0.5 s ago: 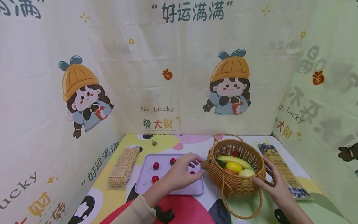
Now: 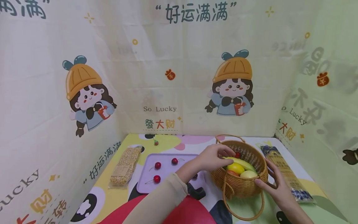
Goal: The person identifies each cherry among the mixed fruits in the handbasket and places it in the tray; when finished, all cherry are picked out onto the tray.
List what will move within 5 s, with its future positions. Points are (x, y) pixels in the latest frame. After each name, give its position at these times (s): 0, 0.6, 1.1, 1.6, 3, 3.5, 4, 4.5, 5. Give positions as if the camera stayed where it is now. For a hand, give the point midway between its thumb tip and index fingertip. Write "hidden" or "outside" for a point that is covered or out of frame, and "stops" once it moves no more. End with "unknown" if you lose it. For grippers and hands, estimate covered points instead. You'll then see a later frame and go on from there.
dark red cherry: (237, 155) hidden hidden hidden (226, 155) (198, 172) (190, 184) (189, 187) (190, 187)
left hand: (236, 161) (244, 157) (247, 158) (246, 164) (228, 158) (202, 176) (193, 191) (194, 193) (194, 190)

